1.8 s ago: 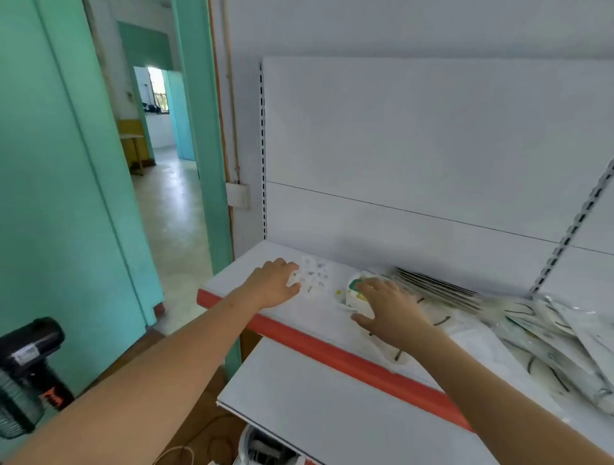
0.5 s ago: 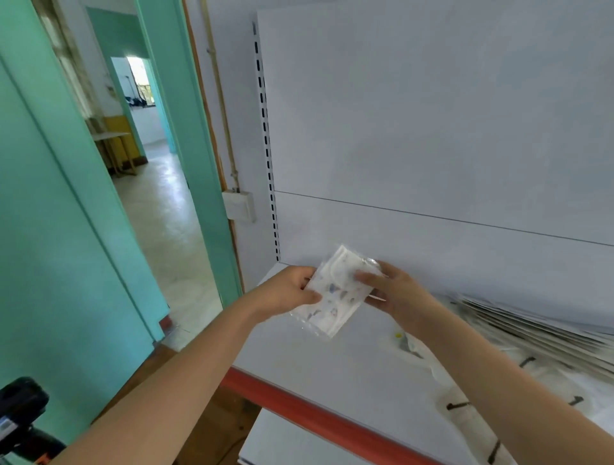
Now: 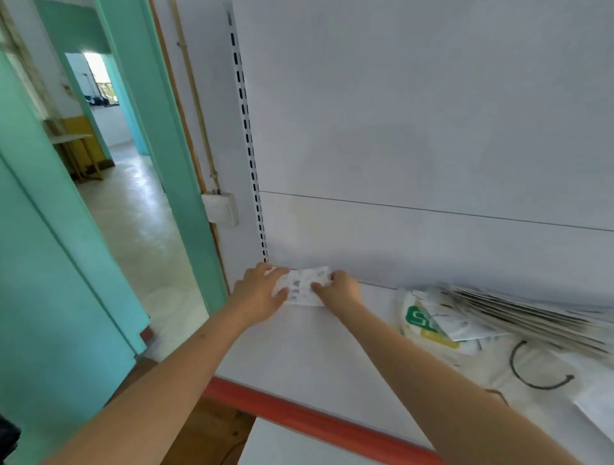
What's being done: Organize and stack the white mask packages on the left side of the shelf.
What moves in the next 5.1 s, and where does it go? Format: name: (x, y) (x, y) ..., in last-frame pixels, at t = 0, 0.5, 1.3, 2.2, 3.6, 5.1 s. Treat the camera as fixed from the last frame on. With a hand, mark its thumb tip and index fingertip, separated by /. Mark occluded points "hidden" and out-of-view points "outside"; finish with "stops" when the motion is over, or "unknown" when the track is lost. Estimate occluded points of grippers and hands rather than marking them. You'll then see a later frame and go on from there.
blue-patterned mask packet: (302, 286) (289, 285) stops
stack of beige mask packets: (528, 316) (492, 310) (534, 275) (511, 285) (501, 313) (395, 293)
left hand: (286, 289)/(286, 272) (393, 295)/(394, 274) (514, 275)/(508, 263) (454, 302)/(481, 273) (494, 286)/(494, 286) (372, 316)/(364, 278)
right hand: (314, 283)/(327, 281) (500, 335)/(512, 280) (582, 267)/(576, 242) outside/(547, 301) (508, 300)/(492, 291) (377, 291)/(376, 274)

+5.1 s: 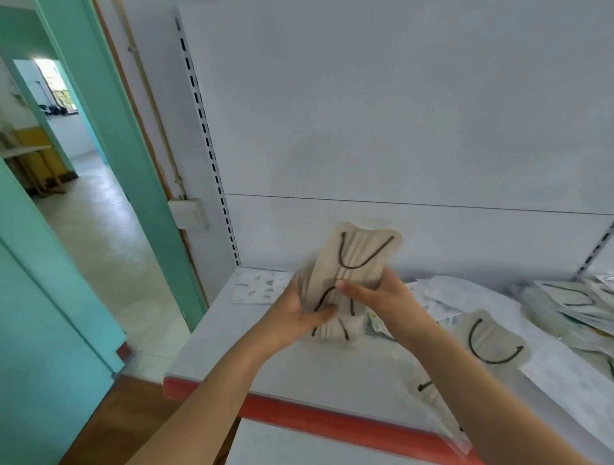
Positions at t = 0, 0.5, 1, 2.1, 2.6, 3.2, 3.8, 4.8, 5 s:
stack of beige mask packets: (347, 280) (307, 309) (318, 312) stops
bunch of blue-patterned mask packets: (432, 299) (432, 299) (432, 299) (441, 290) (416, 261) (407, 257) (396, 265) (442, 278) (447, 299)
blue-patterned mask packet: hidden hidden hidden hidden (456, 308) (462, 308) (514, 255) hidden hidden
left hand: (336, 306)/(328, 271) (311, 314)/(298, 280) (291, 292)/(284, 286) (424, 263)/(427, 291) (397, 248)/(408, 254) (396, 264)/(398, 257) (385, 269)/(388, 264) (432, 293)/(434, 266) (428, 311)/(429, 284)
right hand: (336, 281)/(337, 265) (306, 298)/(310, 277) (337, 306)/(343, 292) (459, 289)/(448, 280) (460, 267)/(458, 269) (470, 281)/(496, 302) (518, 240)/(529, 241) (456, 285)/(454, 280) (490, 314)/(515, 297)

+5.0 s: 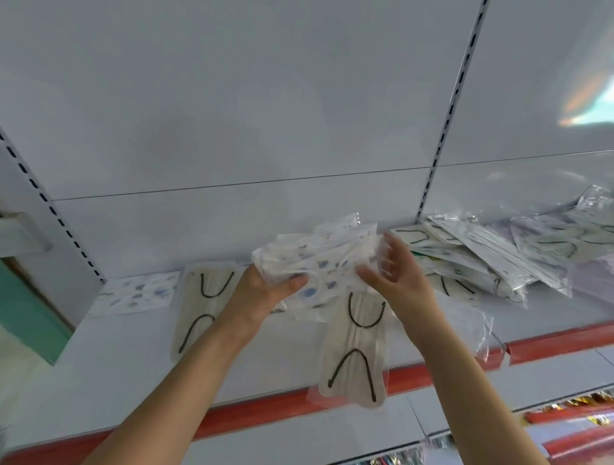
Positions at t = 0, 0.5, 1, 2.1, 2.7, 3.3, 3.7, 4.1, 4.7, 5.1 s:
bunch of blue-patterned mask packets: (319, 264) (332, 297) (357, 277) (135, 292) stops
white patterned mask packet: (465, 324) (431, 280) hidden hidden hidden hidden hidden hidden hidden hidden
N95 mask pack: (295, 287) (295, 287) (295, 287) (295, 287) (273, 282) (262, 267) (246, 266) (246, 266) (246, 266) hidden
N95 mask pack: (355, 267) (355, 267) (355, 267) (355, 267) (355, 267) (346, 265) (358, 226) (289, 237) (266, 264) (266, 264)
beige mask packet with black loops: (356, 347) (356, 347) (356, 347) (356, 347) (356, 347) (356, 347) (356, 347) (356, 347) (366, 351) (304, 310)
left hand: (306, 279)/(304, 253) (304, 284)/(301, 267) (339, 250)/(338, 235) (111, 295)/(84, 293) (266, 284)/(259, 280) (285, 287)/(285, 262) (312, 244)/(306, 239) (283, 228)/(272, 228) (353, 328)/(345, 302) (294, 298)/(286, 292)
right hand: (353, 267)/(370, 247) (458, 309)/(454, 308) (365, 240)/(378, 259) (153, 285)/(171, 258) (297, 284)/(324, 294) (331, 280)/(350, 251) (346, 239)/(366, 206) (306, 232)/(316, 233) (359, 312)/(375, 289) (311, 246)/(317, 239)

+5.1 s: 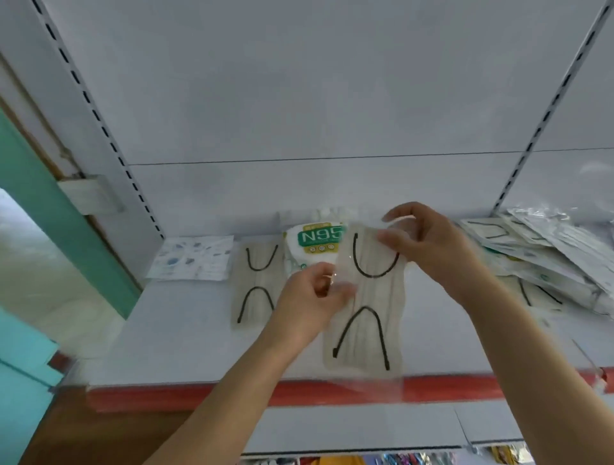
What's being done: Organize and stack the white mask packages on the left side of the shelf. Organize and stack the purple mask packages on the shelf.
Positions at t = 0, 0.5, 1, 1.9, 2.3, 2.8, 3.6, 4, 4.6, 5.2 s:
beige mask packet with black loops: (366, 299) (258, 279) (255, 273) hidden hidden hidden hidden (279, 276) stops
bunch of beige mask packets: hidden hidden hidden (573, 236) outside outside (586, 210) (475, 253) (522, 279) (471, 292)
left hand: (353, 285)/(342, 277) (248, 277)/(227, 261) (255, 272)/(241, 255) (555, 212)/(515, 225) (593, 181)/(551, 202) outside/(580, 193) (590, 177)/(570, 188) (471, 242)/(472, 235) (519, 256)/(509, 255) (460, 269)/(458, 263)
right hand: (377, 231)/(384, 223) (322, 278)/(322, 297) (280, 290)/(291, 276) (590, 266)/(583, 255) outside outside outside (577, 280)/(585, 267) (533, 261)/(550, 270) outside/(609, 237)

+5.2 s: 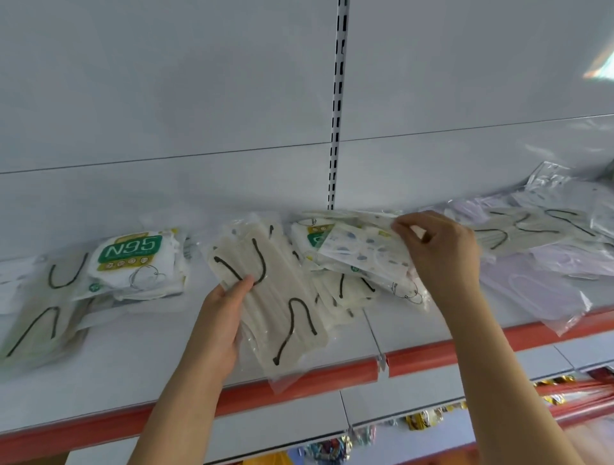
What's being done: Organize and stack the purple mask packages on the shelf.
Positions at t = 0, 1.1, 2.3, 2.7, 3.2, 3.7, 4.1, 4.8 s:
bunch of beige mask packets: (269, 295) (218, 296) (333, 269) (345, 264) (359, 255) (294, 244) (236, 255) (50, 302)
left hand: (254, 274)/(259, 266) (203, 293)/(201, 281) (315, 239)/(322, 264) (351, 249)/(342, 256) (370, 239)/(351, 242) (301, 252)/(299, 238) (239, 307)/(240, 297) (30, 329)/(16, 319)
right hand: (399, 224)/(395, 225) (344, 274)/(343, 283) (334, 312)/(313, 305) (485, 244)/(512, 226) (505, 216)/(498, 208) (325, 243)/(341, 193) (215, 245)/(219, 231) (84, 261)/(86, 233)

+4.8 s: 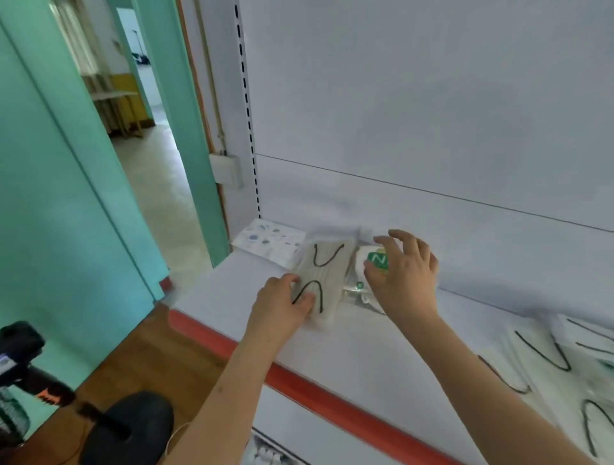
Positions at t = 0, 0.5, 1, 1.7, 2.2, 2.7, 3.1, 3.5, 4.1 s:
bunch of cream-white mask packets: (542, 379) (542, 379) (576, 404) (559, 375) (603, 364) (528, 332) (495, 350) (561, 374) (536, 361)
left hand: (311, 293)/(298, 278) (504, 362)/(493, 338) (514, 359)/(495, 342) (541, 334)/(550, 336) (583, 329)/(572, 327) (536, 353)/(534, 337) (499, 353)/(503, 342) (517, 336)/(524, 343) (530, 347)/(539, 344)
right hand: (369, 262)/(376, 240) (583, 410)/(605, 411) outside (589, 390)/(588, 369) outside outside (562, 400)/(582, 414) (591, 404)/outside outside

